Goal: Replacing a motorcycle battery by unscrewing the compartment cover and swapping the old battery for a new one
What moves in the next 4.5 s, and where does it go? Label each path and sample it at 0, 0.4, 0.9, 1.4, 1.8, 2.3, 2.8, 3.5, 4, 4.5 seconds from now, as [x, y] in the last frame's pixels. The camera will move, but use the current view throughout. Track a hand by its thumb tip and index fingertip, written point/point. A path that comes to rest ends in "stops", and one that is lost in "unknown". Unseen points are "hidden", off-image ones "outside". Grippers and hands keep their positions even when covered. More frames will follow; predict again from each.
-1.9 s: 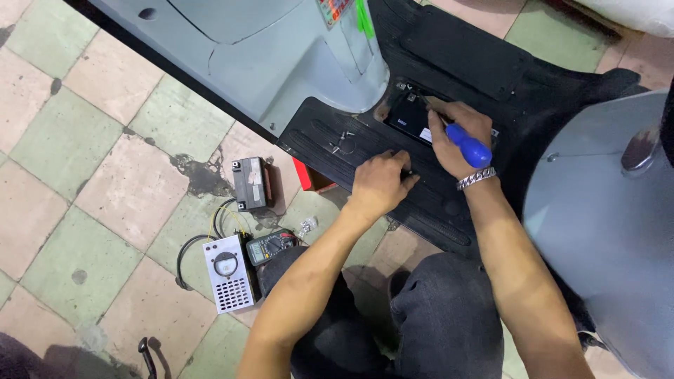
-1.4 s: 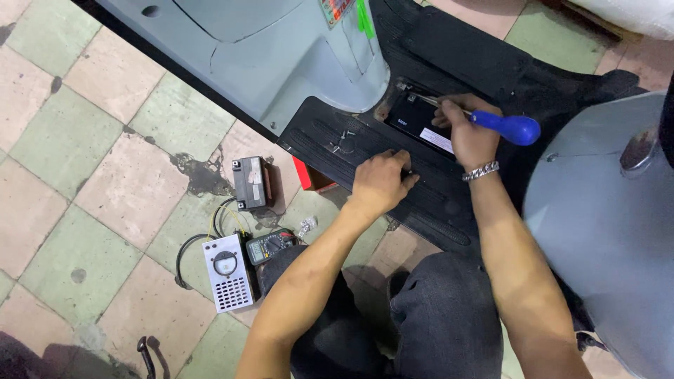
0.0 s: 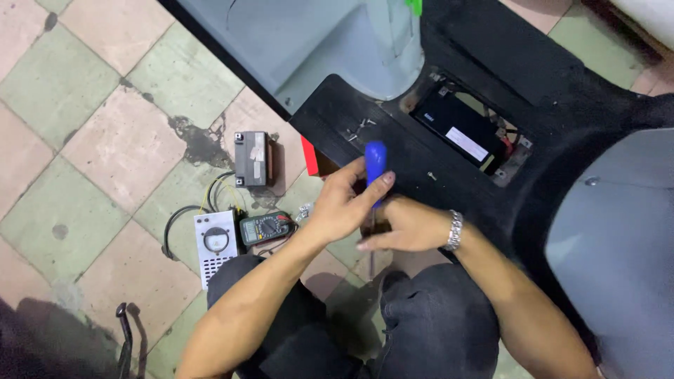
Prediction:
blue-handled screwdriver: [374, 200] [360, 195] [383, 161] [423, 87] [358, 127] [363, 106] [345, 144] [324, 165] [311, 179] [315, 176]
small silver terminal bolt: [432, 176] [432, 176] [432, 176] [432, 176] [432, 176] [432, 176] hidden hidden hidden [443, 88]
black battery cable with metal lug: [451, 85] [451, 85] [438, 78] [439, 85] [441, 85] [444, 85] [443, 90] [441, 88] [440, 87] [438, 82]
left hand: [390, 179]/[383, 175] [392, 164]/[382, 152] [413, 117]/[406, 79] [424, 96]/[437, 69] [423, 96]/[441, 80] [435, 79]/[439, 81] [437, 91]/[436, 91] [432, 87]/[428, 93] stops
right hand: [360, 246]/[371, 241] [451, 104]/[451, 105] [456, 68]/[450, 82] [451, 71]/[443, 88] [451, 73]/[448, 89] [457, 73]/[448, 90] [436, 175]/[439, 150] [455, 156]/[452, 148] [453, 158]/[453, 150] [447, 89]/[448, 81]

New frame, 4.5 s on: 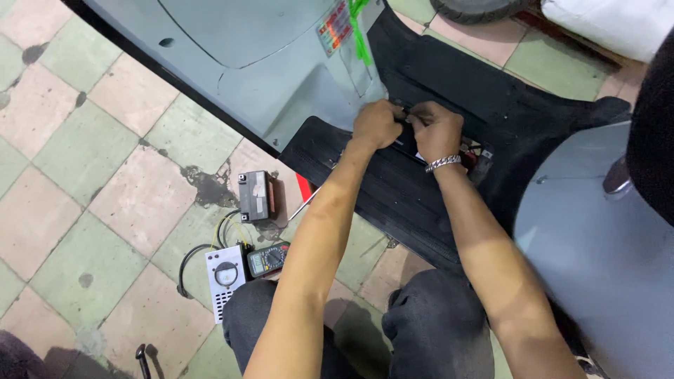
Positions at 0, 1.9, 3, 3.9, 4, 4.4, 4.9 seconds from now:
blue-handled screwdriver: [309, 200] hidden hidden outside outside outside [467, 6]
left hand: [400, 118]/[395, 120] [453, 6]/outside [342, 110]/[337, 109] outside outside/[453, 0] outside outside
right hand: [412, 116]/[411, 109] [428, 102]/[420, 92] [428, 114]/[421, 109] [424, 83]/[419, 77] [414, 84]/[420, 82] [412, 85]/[417, 89] [424, 91]/[430, 106]

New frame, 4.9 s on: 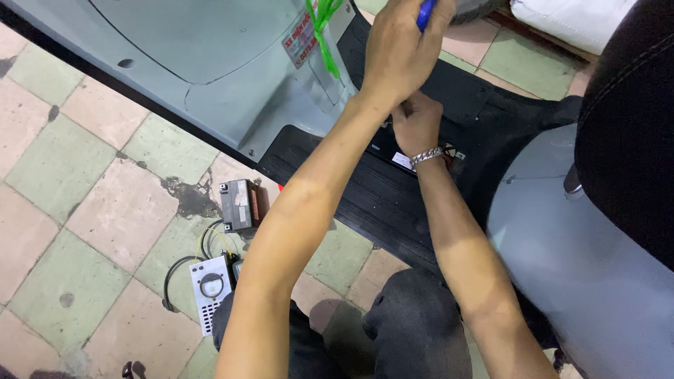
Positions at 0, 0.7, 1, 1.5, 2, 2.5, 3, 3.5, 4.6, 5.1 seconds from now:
blue-handled screwdriver: [424, 17] [418, 11] [424, 21] [417, 16] [411, 11] outside outside [264, 214] [352, 284] [352, 284]
digital multimeter with leads: [249, 264] [249, 264] [249, 264] [249, 264] [249, 264] [249, 264] [249, 264] [249, 264] [249, 264] [239, 275]
left hand: [448, 1]/outside outside [445, 11]/outside [435, 1]/outside outside outside outside/[424, 14] [209, 151]/[244, 187] [293, 260]/[273, 264] [241, 256]/[241, 294]
right hand: [395, 98]/[401, 113] [388, 91]/[388, 89] [392, 96]/[401, 116] [393, 97]/[397, 115] [388, 104]/[396, 90] [419, 107]/[418, 105] [408, 130]/[403, 124] [385, 140]/[392, 122] [337, 200]/[332, 196] [313, 241]/[305, 232]

